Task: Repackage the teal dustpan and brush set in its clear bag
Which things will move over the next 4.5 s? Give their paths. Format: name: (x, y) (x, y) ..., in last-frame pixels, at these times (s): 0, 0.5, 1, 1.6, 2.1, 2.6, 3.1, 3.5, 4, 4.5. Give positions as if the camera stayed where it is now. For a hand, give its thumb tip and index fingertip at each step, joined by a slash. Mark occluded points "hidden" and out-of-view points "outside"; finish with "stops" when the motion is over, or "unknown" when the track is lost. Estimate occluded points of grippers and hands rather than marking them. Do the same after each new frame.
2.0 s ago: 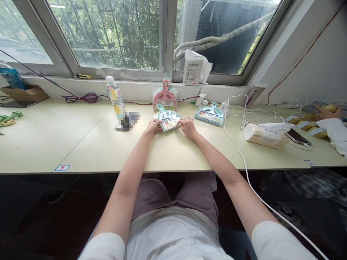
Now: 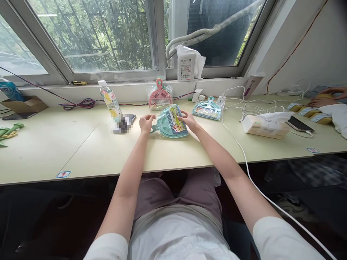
teal dustpan: (171, 124) (177, 116) (176, 116) (169, 120) (168, 128) (172, 133) (169, 129) (164, 129) stops
teal brush with blue bristles: (169, 124) (174, 115) (173, 114) (167, 118) (167, 126) (169, 132) (180, 130) (187, 128) stops
colorful paper label card: (177, 119) (184, 112) (183, 114) (181, 116) (185, 117) (190, 118) stops
clear plastic bag: (164, 121) (145, 120) (133, 128) (127, 125) stops
left hand: (155, 114)/(155, 117) (133, 118)/(137, 118) (144, 113)/(140, 106) (161, 117)/(160, 117) (159, 119)/(160, 123) (165, 120)/(165, 124) (160, 120)/(160, 125) (153, 122)/(153, 125) (148, 122)/(152, 119) (148, 123)/(152, 119)
right hand: (175, 117)/(177, 111) (183, 110)/(187, 105) (183, 111)/(186, 108) (179, 116)/(180, 115) (185, 114)/(183, 113) (170, 122)/(172, 124) unknown

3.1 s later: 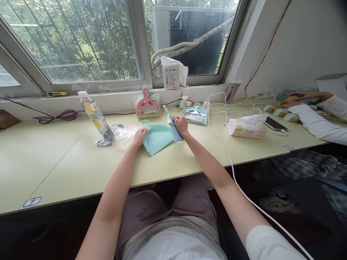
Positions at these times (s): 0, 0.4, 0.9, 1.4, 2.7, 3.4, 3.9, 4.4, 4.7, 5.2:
teal dustpan: (158, 138) (153, 138) (153, 138) (153, 138) (161, 138) (169, 139) (168, 139) (169, 139) stops
teal brush with blue bristles: (169, 138) (176, 135) (177, 134) (177, 134) (170, 138) (168, 138) (167, 139) (168, 139) stops
left hand: (148, 129)/(148, 134) (141, 131)/(142, 134) (136, 132)/(140, 129) (136, 133)/(140, 129) (147, 136)/(152, 135) (152, 136)/(158, 136) (150, 136)/(156, 134) (151, 136)/(156, 136) stops

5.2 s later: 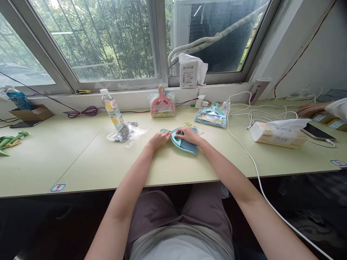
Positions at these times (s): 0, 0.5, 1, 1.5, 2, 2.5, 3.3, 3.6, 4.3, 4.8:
teal dustpan: (184, 140) (184, 139) (185, 139) (185, 140) (181, 134) (163, 124) (164, 125) (164, 126) (164, 126) (171, 128)
teal brush with blue bristles: (183, 141) (183, 140) (184, 140) (184, 141) (179, 131) (161, 122) (162, 123) (163, 124) (163, 123) (169, 125)
colorful paper label card: (194, 128) (194, 128) (194, 128) (194, 128) (191, 127) (189, 126) (180, 139) (181, 143) (182, 145) (178, 134)
left hand: (165, 136)/(170, 136) (167, 133)/(171, 133) (167, 134)/(170, 135) (166, 134)/(169, 135) (179, 129)/(180, 126) (161, 126)/(159, 124) (161, 127)/(158, 125) (161, 127)/(159, 125) (161, 127)/(159, 125) (168, 126)/(167, 127)
right hand: (175, 135)/(176, 136) (175, 132)/(176, 133) (175, 134)/(176, 134) (175, 134)/(177, 135) (178, 122)/(178, 124) (188, 129)/(187, 125) (177, 135)/(177, 133) (178, 136)/(177, 132) (180, 137)/(177, 133) (183, 128)/(182, 126)

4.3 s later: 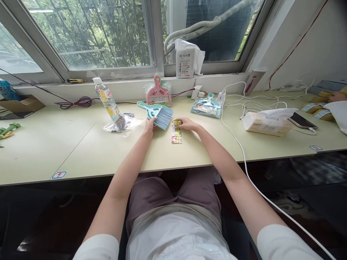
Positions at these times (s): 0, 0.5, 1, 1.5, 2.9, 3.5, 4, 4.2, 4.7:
teal dustpan: (160, 116) (166, 118) (167, 116) (167, 113) (173, 116) (174, 117) (170, 120) stops
teal brush with blue bristles: (158, 114) (164, 115) (165, 113) (164, 111) (171, 114) (171, 115) (168, 118) stops
colorful paper label card: (176, 132) (172, 122) (172, 119) (172, 117) (177, 116) (178, 117) (176, 120) stops
clear plastic bag: (124, 125) (124, 125) (124, 125) (124, 125) (125, 125) (137, 125) (129, 128) stops
left hand: (157, 118)/(154, 116) (164, 116)/(163, 117) (164, 122)/(163, 117) (167, 120)/(165, 114) (139, 116)/(141, 115) (152, 123)/(152, 117) (143, 125)/(144, 123) (139, 129)/(141, 124) (143, 128)/(144, 122)
right hand: (175, 127)/(173, 124) (178, 118)/(177, 117) (183, 113)/(185, 106) (174, 116)/(176, 112) (178, 119)/(180, 116) (177, 120)/(180, 116) (177, 122)/(178, 118) stops

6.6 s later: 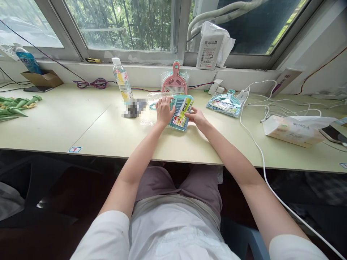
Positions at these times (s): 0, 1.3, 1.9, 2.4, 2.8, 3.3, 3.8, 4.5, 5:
teal dustpan: (177, 113) (182, 103) (182, 102) (183, 103) (184, 104) (187, 101) (184, 106) (181, 109) (183, 109)
teal brush with blue bristles: (176, 110) (179, 100) (179, 99) (180, 99) (181, 100) (184, 98) (181, 102) stops
colorful paper label card: (183, 113) (187, 107) (187, 107) (187, 108) (188, 107) (191, 107) (187, 107) (186, 111) (188, 111)
clear plastic bag: (155, 108) (167, 90) (171, 92) (171, 92) (172, 93) (178, 92) (176, 97) (172, 101) (174, 101)
left hand: (173, 105)/(173, 99) (157, 96)/(154, 94) (178, 106)/(175, 99) (177, 106)/(174, 98) (179, 107)/(179, 101) (185, 110)/(183, 102) (171, 102)/(171, 99) (179, 110)/(183, 107) (178, 112)/(183, 107)
right hand: (182, 114)/(185, 108) (185, 107)/(192, 107) (187, 107)/(193, 102) (186, 107)/(193, 101) (186, 106)/(192, 104) (189, 105)/(195, 102) (185, 108)/(192, 105) (182, 110)/(188, 107) (183, 110)/(190, 107)

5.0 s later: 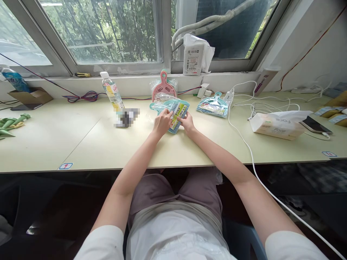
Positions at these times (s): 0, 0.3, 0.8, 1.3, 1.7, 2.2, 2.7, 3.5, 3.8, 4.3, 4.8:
teal dustpan: (173, 115) (173, 115) (173, 115) (172, 116) (172, 116) (167, 118) stops
teal brush with blue bristles: (171, 110) (171, 112) (171, 110) (167, 111) (166, 112) (157, 117) (155, 118) stops
colorful paper label card: (178, 116) (178, 117) (177, 117) (178, 116) (178, 116) (173, 119) stops
clear plastic bag: (164, 108) (164, 109) (163, 111) (161, 115) (161, 115) (158, 118) stops
right hand: (174, 115)/(180, 112) (175, 116)/(181, 112) (174, 116)/(180, 113) (174, 116)/(181, 112) (174, 116)/(180, 112) (171, 119)/(175, 112) stops

